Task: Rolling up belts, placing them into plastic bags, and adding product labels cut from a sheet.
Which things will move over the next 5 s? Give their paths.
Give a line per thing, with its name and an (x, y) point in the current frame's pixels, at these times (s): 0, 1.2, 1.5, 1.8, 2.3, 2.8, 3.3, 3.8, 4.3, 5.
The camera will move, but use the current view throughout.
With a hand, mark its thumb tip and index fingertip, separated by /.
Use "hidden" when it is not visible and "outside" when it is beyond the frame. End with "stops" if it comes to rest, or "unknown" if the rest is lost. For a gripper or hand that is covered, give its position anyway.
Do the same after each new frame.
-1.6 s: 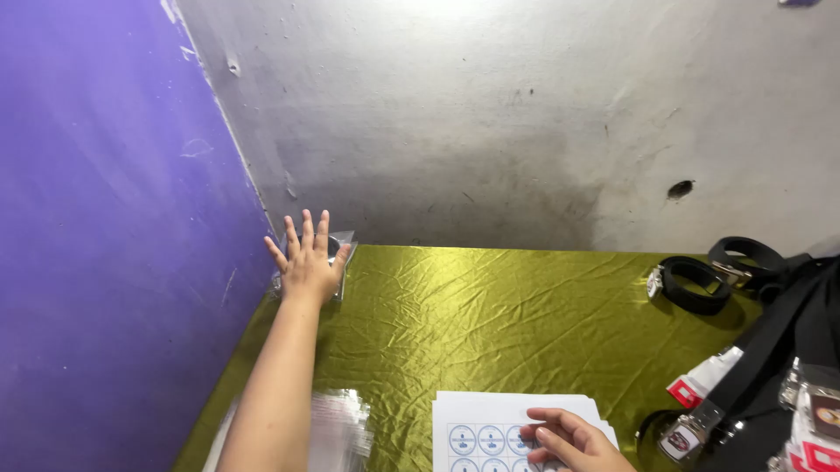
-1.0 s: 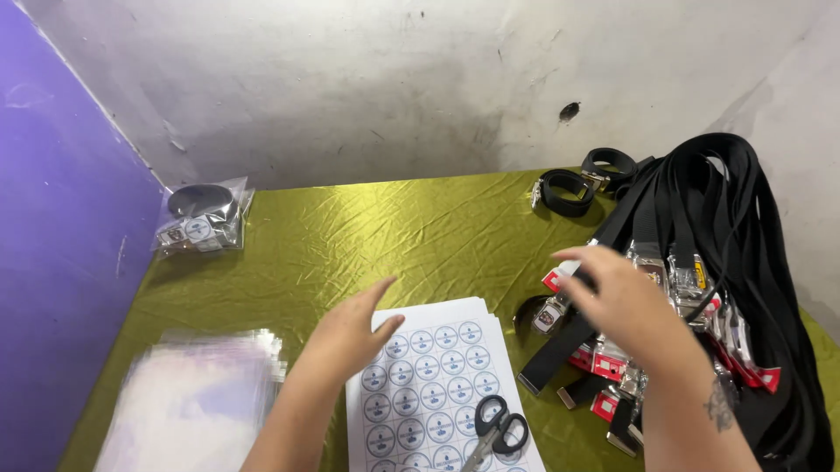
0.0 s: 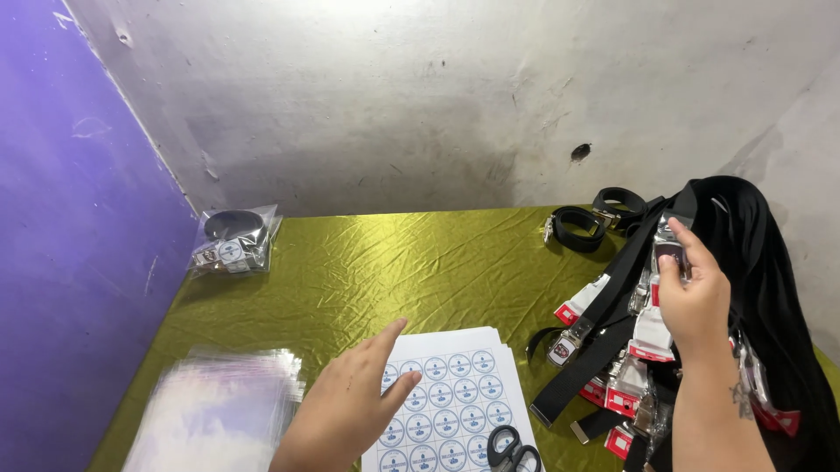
black belt with brown emblem buckle and red tag: (671, 243) (479, 349) (472, 380) (464, 381) (459, 383) (455, 384) (457, 383) (451, 385) (440, 384) (435, 394)
left hand: (417, 376)/(399, 321) (413, 381)/(435, 358) (406, 387)/(429, 345) (394, 387)/(411, 349) (380, 385)/(396, 353) (378, 387)/(392, 355) (377, 387)/(394, 352) (420, 394)/(420, 338) (436, 396)/(436, 380) (425, 408)/(439, 386)
right hand: (667, 264)/(672, 224) (475, 364)/(479, 302) (480, 373)/(482, 380) (478, 375)/(478, 381) (481, 371)/(479, 380) (481, 375)/(486, 383) (482, 374)/(487, 382) (468, 385)/(473, 387) (454, 383)/(457, 386) (456, 393)/(460, 395)

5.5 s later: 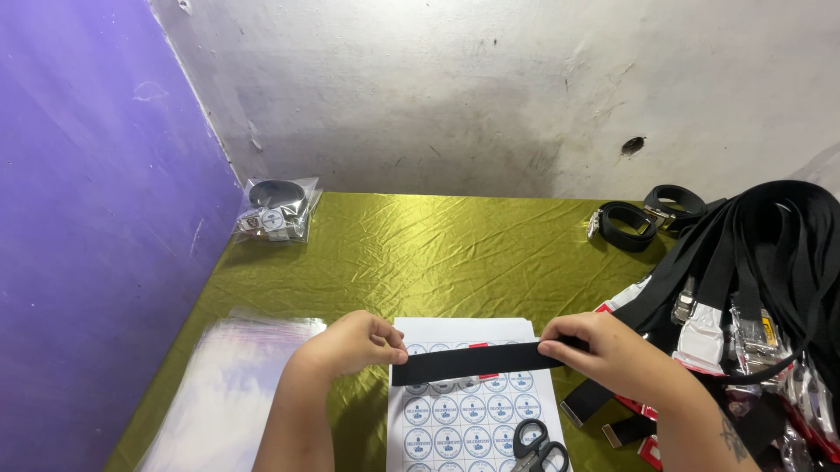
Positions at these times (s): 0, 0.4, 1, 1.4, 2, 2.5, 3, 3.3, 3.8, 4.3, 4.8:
black belt with brown emblem buckle and red tag: (470, 362) (483, 381) (459, 350) (489, 388) (452, 340) (406, 371) (421, 310) (398, 316) (475, 371) (415, 374) (410, 358)
left hand: (400, 360)/(401, 361) (467, 385)/(460, 382) (385, 342)/(378, 351) (476, 385)/(464, 382) (364, 323)/(353, 346) (477, 380)/(468, 375) (315, 283)/(307, 293) (268, 277)/(272, 294) (455, 348)/(445, 348) (463, 416)/(464, 409) (468, 404)/(461, 357)
right hand: (547, 353)/(545, 356) (502, 379)/(501, 376) (537, 352)/(535, 350) (506, 385)/(508, 384) (540, 354)/(535, 348) (519, 382)/(514, 376) (545, 344)/(535, 341) (539, 345)/(531, 347) (550, 322)/(553, 329) (522, 329)/(517, 326) (503, 340)/(502, 333)

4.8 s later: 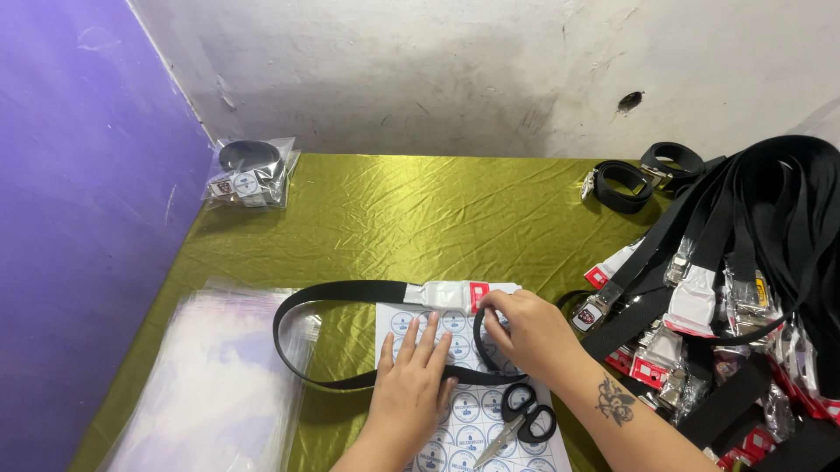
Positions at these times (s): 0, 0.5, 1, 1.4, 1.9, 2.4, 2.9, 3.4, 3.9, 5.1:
black belt with brown emblem buckle and red tag: (394, 334) (419, 343) (433, 340) (436, 342) (431, 340) (435, 341) (434, 317) (436, 320) (437, 321) (444, 348)
left hand: (453, 380)/(446, 332) (418, 410)/(424, 327) (427, 392)/(435, 343) (415, 393)/(421, 368) (426, 395)/(422, 379) (428, 395)/(426, 373) (414, 368)/(419, 330) (405, 355)/(413, 329) (397, 354)/(413, 329) (416, 350)/(395, 316)
right hand: (489, 315)/(488, 308) (482, 383)/(474, 387) (500, 351)/(474, 310) (495, 322)/(487, 319) (467, 375)/(442, 364) (475, 372)/(467, 378) (455, 368)/(438, 359) (458, 366)/(437, 353) (463, 364)/(441, 356) (483, 379)/(469, 381)

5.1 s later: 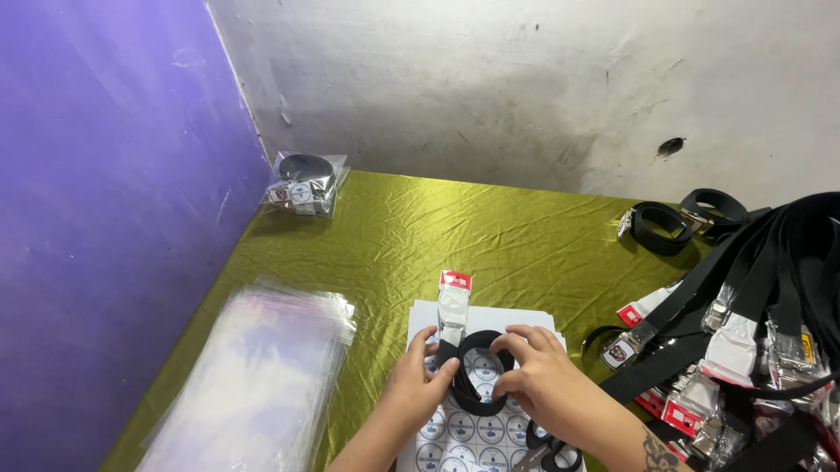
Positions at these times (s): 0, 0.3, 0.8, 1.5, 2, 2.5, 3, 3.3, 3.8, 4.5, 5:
black belt with brown emblem buckle and red tag: (479, 366) (465, 379) (491, 380) (490, 367) (506, 356) (509, 356) (512, 351) (517, 341) (519, 334) stops
clear plastic bag: hidden hidden hidden hidden (248, 389) (257, 377) (353, 311) (396, 325) (388, 325) (369, 306) (371, 299)
left hand: (450, 365)/(431, 330) (437, 358)/(429, 312) (457, 363)/(459, 333) (449, 370)/(461, 347) (348, 319)/(315, 286) (305, 344)/(300, 342) (390, 323)/(394, 324) (445, 350)/(443, 331) (462, 382)/(461, 350) (404, 353)/(408, 325) (402, 351)/(411, 324)
right hand: (517, 400)/(502, 401) (503, 411)/(491, 418) (503, 368)/(501, 369) (480, 402)/(487, 321) (529, 386)/(494, 325) (518, 399)/(502, 327) (518, 388)/(521, 349) (521, 372)/(525, 342) (518, 378)/(527, 325) (521, 362)/(527, 329) (528, 353)/(524, 325)

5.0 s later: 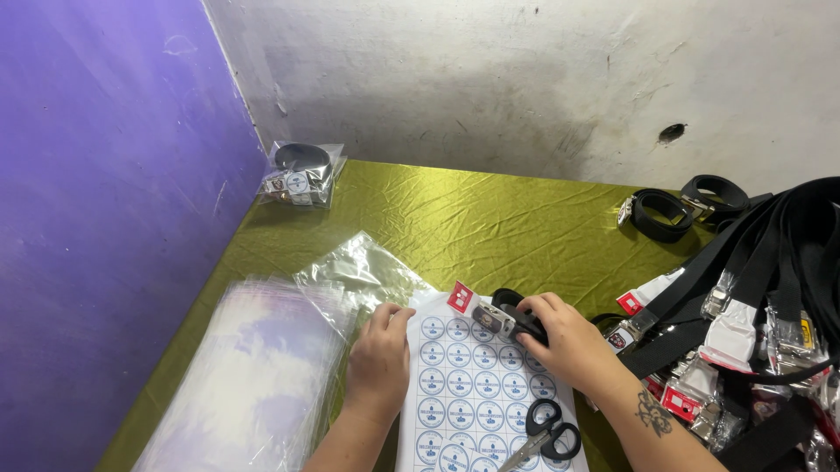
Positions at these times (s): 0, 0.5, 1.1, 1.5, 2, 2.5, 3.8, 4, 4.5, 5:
black belt with brown emblem buckle and red tag: (512, 319) (518, 327) (505, 364) (500, 357) (498, 357) (494, 353) (456, 335) (445, 324) (448, 313) (440, 328)
clear plastic bag: (366, 287) (362, 277) (414, 263) (436, 274) (430, 274) (437, 269) (413, 302) (405, 288) (400, 279) (399, 286)
left hand: (399, 339)/(408, 312) (398, 334)/(398, 302) (414, 344)/(427, 290) (425, 348)/(439, 296) (436, 348)/(450, 299) (468, 360)/(477, 319) (424, 328)/(445, 320) (409, 320)/(432, 310) (444, 346)/(444, 306) (395, 320)/(412, 281)
right hand: (525, 340)/(522, 312) (525, 333)/(517, 302) (514, 359)/(499, 323) (507, 346)/(506, 295) (504, 341)/(500, 296) (497, 340)/(486, 314) (466, 386)/(495, 307) (482, 370)/(477, 331) (481, 366)/(470, 343) (480, 377)/(469, 358)

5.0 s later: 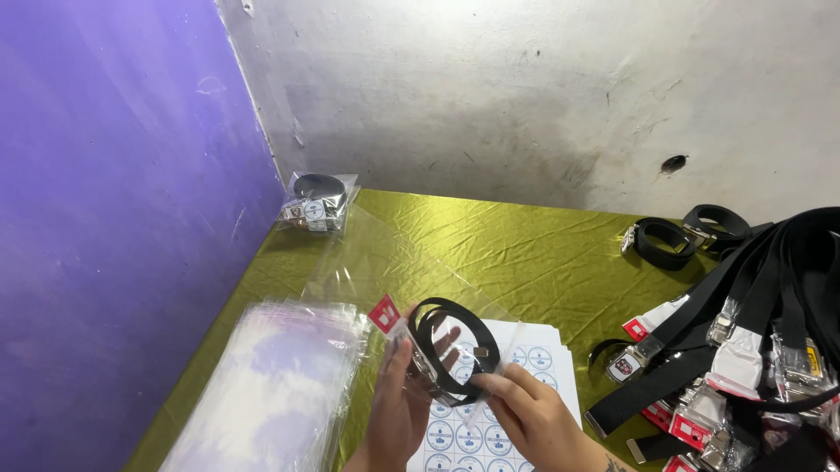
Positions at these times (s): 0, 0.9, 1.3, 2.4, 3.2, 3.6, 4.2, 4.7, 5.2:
black belt with brown emblem buckle and red tag: (449, 350) (464, 333) (452, 341) (428, 329) (489, 284) (524, 316) (462, 350) (460, 332) (469, 321)
clear plastic bag: (409, 308) (451, 329) (454, 341) (464, 336) (534, 262) (542, 287) (496, 344) (494, 319) (505, 318)
left hand: (405, 341)/(422, 303) (419, 347)/(454, 326) (430, 347)/(461, 341) (443, 349)/(470, 329) (451, 346)/(460, 343) (418, 344)/(435, 334) (415, 363)/(408, 363) (413, 368)/(406, 373) (443, 406)/(437, 404)
right hand: (488, 400)/(477, 381) (481, 389)/(485, 373) (473, 397)/(477, 373) (531, 322)/(495, 299) (586, 205)/(535, 201) (560, 240)/(523, 240) (581, 326)/(564, 332) (570, 276)/(549, 276) (588, 348)/(582, 344)

